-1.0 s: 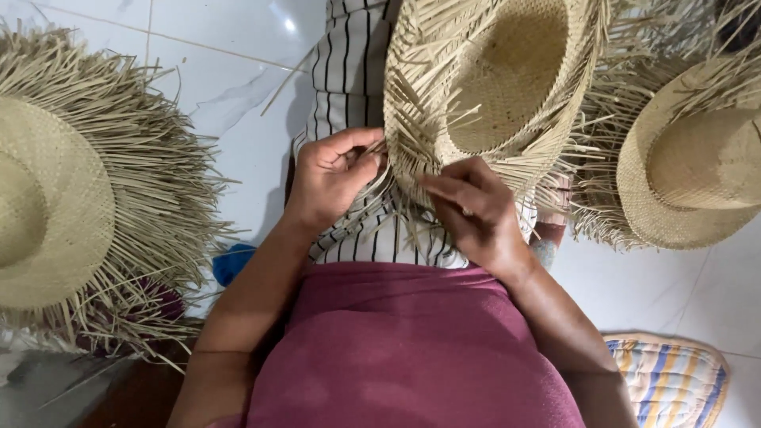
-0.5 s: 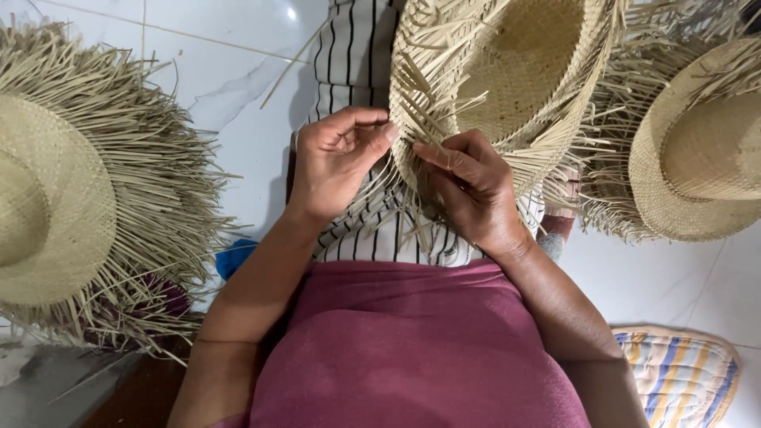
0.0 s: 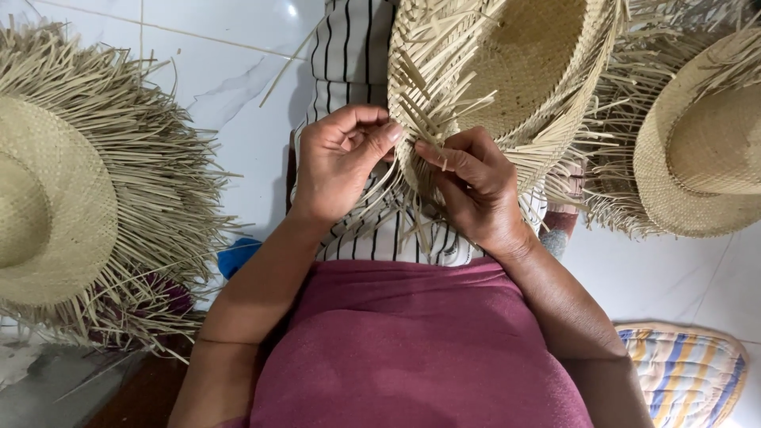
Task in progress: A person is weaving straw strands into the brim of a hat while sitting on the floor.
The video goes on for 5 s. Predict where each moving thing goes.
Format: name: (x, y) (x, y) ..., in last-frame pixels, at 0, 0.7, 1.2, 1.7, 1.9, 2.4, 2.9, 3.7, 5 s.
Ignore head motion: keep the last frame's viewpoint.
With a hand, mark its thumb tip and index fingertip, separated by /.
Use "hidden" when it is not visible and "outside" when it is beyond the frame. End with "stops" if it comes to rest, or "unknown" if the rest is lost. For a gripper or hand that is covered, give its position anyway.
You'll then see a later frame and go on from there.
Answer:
left hand: (396, 130)/(393, 119) (393, 142)/(403, 131) (394, 141)/(408, 129) (398, 148)/(408, 133) (394, 147)/(400, 100) (392, 286)/(399, 249) (387, 146)/(393, 128) (383, 145)/(380, 141) (401, 140)/(388, 136)
right hand: (440, 163)/(422, 150) (446, 164)/(427, 154) (441, 160)/(425, 149) (431, 157)/(422, 151) (428, 154)/(424, 150) (428, 160)/(425, 150) (426, 162)/(425, 150) (424, 157)/(422, 152) (421, 157)/(420, 152)

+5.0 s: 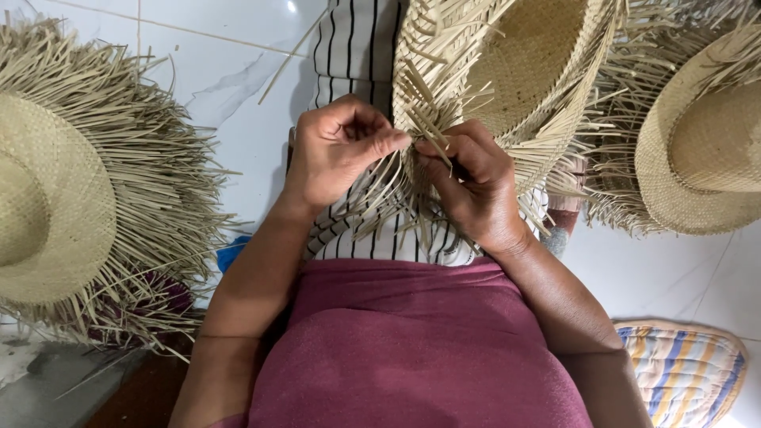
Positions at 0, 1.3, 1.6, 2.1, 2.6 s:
left hand: (403, 137)/(389, 133) (397, 145)/(399, 140) (394, 148)/(397, 144) (404, 143)/(400, 147) (390, 131)/(388, 139)
right hand: (423, 154)/(422, 149) (434, 161)/(412, 138) (459, 173)/(428, 150) (463, 176)/(437, 154) (459, 185)/(439, 159)

